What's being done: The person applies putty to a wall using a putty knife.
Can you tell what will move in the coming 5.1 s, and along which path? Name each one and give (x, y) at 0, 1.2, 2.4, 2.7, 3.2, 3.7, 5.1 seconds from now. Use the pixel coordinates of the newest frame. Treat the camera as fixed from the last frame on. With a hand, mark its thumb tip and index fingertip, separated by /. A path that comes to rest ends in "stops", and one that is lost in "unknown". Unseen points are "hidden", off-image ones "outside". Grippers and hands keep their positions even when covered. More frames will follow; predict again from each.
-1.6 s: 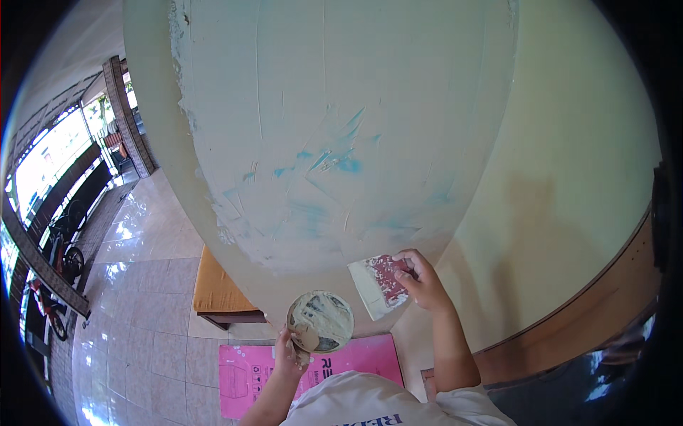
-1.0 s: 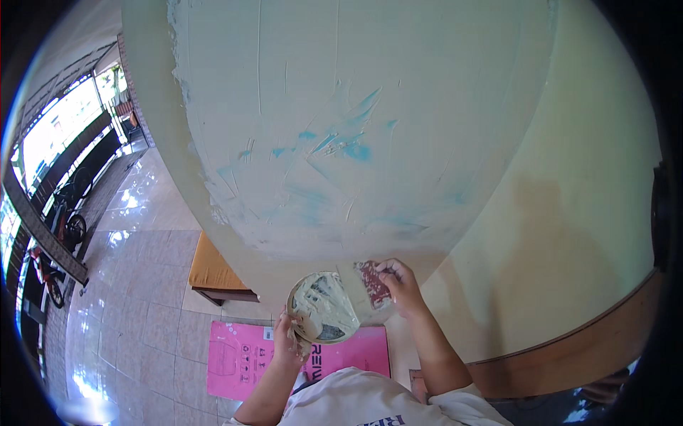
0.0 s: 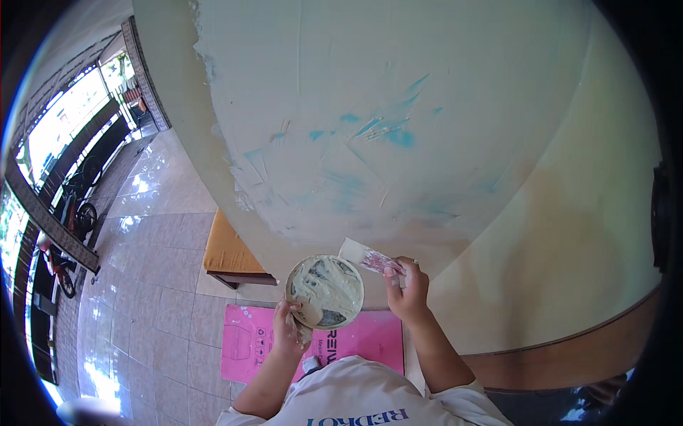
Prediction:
wide red putty scraper: (370, 259) (389, 271) (354, 277) (361, 290) (385, 277) (453, 200) (546, 55)
round putty tub with small spatula: (324, 293) (327, 290) (329, 298) (327, 294) (332, 292) (334, 289) (339, 285)
left hand: (290, 300)/(299, 287) (299, 306)/(294, 281) (302, 301)/(303, 277) (295, 292)/(300, 274) (299, 291)/(307, 276) (295, 286)/(304, 274) (301, 284)/(314, 273)
right hand: (387, 269)/(392, 261) (397, 290)/(411, 287) (370, 281)/(368, 277) (391, 294)/(377, 276) (397, 288)/(404, 254) (457, 200)/(470, 188) (549, 62)/(571, 49)

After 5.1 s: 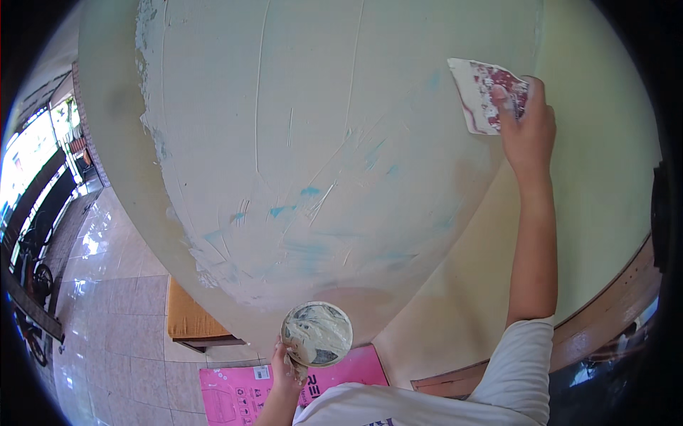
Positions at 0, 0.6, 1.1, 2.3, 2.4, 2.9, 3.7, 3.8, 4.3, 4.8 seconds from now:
wide red putty scraper: (487, 96) (457, 65) (380, 158) (382, 188) (359, 253) (450, 54) (353, 195) (353, 131) (315, 248) (306, 207)
round putty tub with small spatula: (317, 334) (315, 336) (313, 337) (310, 337) (311, 338) (312, 338) (307, 344) (308, 343) (298, 351) (289, 337)
left hand: (281, 341)/(290, 328) (279, 343)/(288, 330) (278, 344)/(284, 331) (276, 340)/(285, 328) (277, 340)/(285, 328) (278, 346)/(285, 331) (276, 355)/(282, 343) (277, 356)/(283, 343) (274, 366)/(277, 354) (265, 347)/(268, 335)
right hand: (489, 103)/(510, 85) (468, 72)/(483, 48) (406, 147)/(406, 137) (378, 201)/(373, 190) (358, 269)/(355, 261) (449, 82)/(443, 59) (354, 208)/(347, 199) (352, 152)/(346, 140) (315, 265)/(307, 257) (307, 225)/(297, 214)

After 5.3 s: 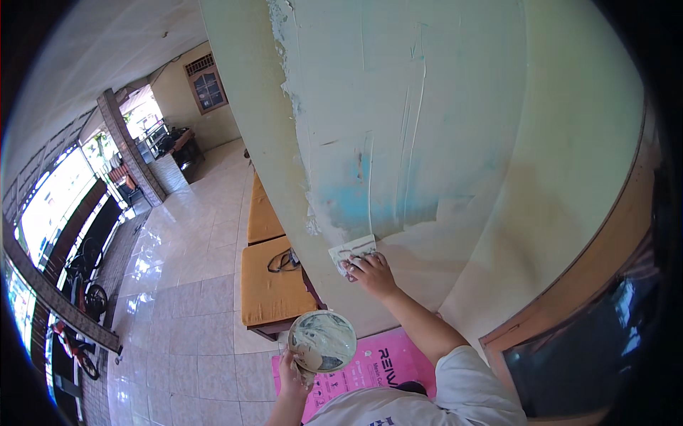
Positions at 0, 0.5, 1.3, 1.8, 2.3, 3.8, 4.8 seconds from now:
wide red putty scraper: (353, 256) (382, 238) (375, 215) (396, 220) (410, 136) (376, 230) (378, 167)
round putty tub with small spatula: (322, 342) (330, 341) (327, 344) (331, 343) (332, 345) (336, 345) (344, 345)
left hand: (289, 349)/(298, 335) (295, 346)/(306, 334) (293, 351)/(302, 338) (297, 350)/(307, 336) (296, 354)/(306, 340) (299, 353)/(311, 340) (306, 352)/(316, 340)
right hand: (356, 272)/(346, 262) (386, 251)/(382, 239) (368, 233)/(358, 218) (399, 235)/(390, 219) (408, 159)/(395, 140) (375, 252)/(366, 235) (381, 199)/(370, 178)

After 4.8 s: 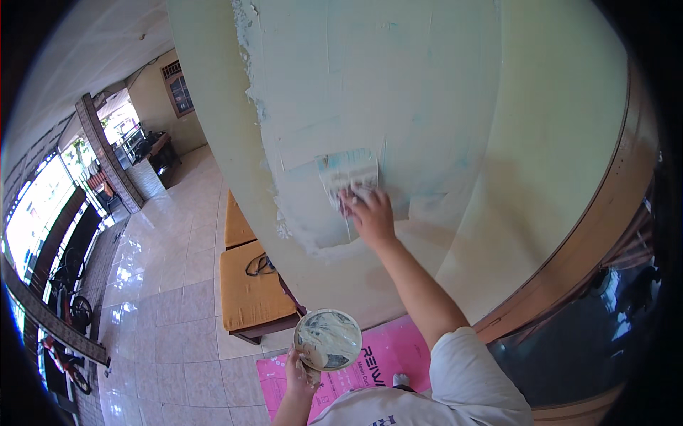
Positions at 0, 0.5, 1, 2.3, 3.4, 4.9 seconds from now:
wide red putty scraper: (352, 186) (387, 214) (366, 233) (370, 174) (398, 226) (344, 265)
right hand: (355, 214)/(345, 197) (395, 228)/(386, 213) (376, 251)/(366, 236) (379, 198)/(366, 178) (397, 243)/(393, 228) (358, 268)/(359, 271)

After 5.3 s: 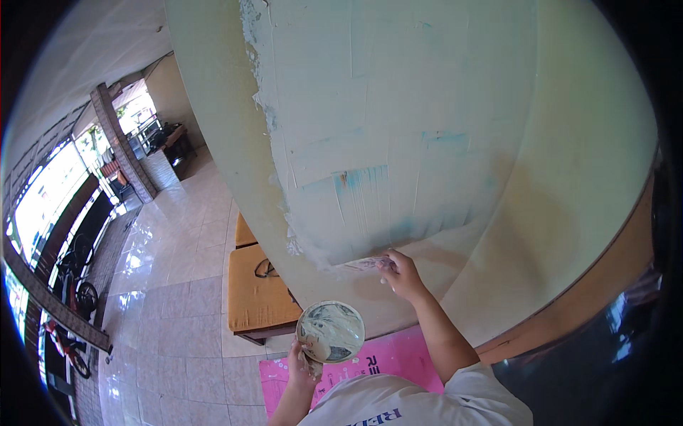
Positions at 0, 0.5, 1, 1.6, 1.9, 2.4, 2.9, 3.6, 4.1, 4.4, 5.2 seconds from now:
wide red putty scraper: (365, 264) (357, 265) (396, 244) (439, 246) (405, 260) (310, 283) (450, 231) (488, 215) (360, 196) (456, 227) outside
left hand: (297, 340)/(306, 326) (297, 337)/(309, 325) (301, 338)/(311, 326) (304, 339)/(316, 329) (309, 337)/(319, 326) (303, 350)/(309, 337) (302, 339)/(310, 328) (306, 335)/(314, 326) (304, 334)/(314, 325) (305, 334)/(315, 326) (309, 340)/(321, 331)
right hand: (376, 267)/(377, 262) (363, 266)/(369, 258) (400, 243)/(408, 242) (445, 248)/(450, 246) (419, 260)/(419, 256) (325, 286)/(328, 275) (451, 237)/(456, 236) (490, 217)/(492, 209) (379, 207)/(387, 198) (468, 233)/(468, 228) outside

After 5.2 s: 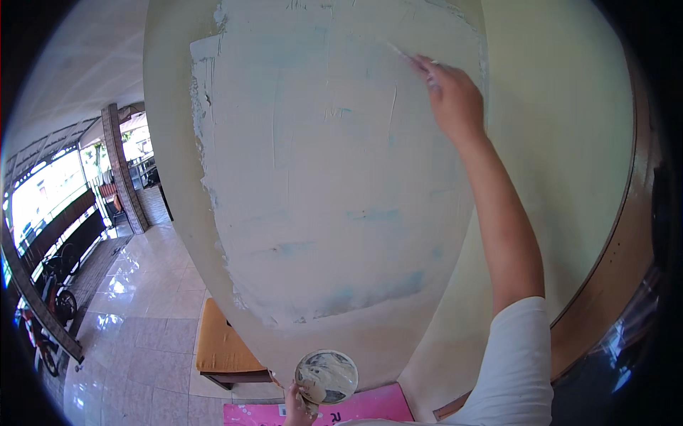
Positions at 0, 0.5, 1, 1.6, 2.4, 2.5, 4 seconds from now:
wide red putty scraper: (414, 63) (437, 214) (395, 252) (376, 174) (380, 239) (374, 256) (333, 306)
round putty tub with small spatula: (327, 377) (320, 375) (320, 377) (323, 375) (343, 372) (341, 373) (303, 386)
left hand: (294, 383)/(307, 376) (290, 378)/(298, 368) (295, 376)/(297, 367) (293, 381)/(300, 370) (310, 380)/(319, 371) (309, 381)/(318, 371) (273, 390)/(283, 380)
right hand: (432, 84)/(421, 64) (444, 227)/(438, 211) (394, 263)/(387, 252) (380, 196)/(368, 178) (383, 254)/(372, 238) (378, 270)/(367, 256) (326, 311)/(331, 305)

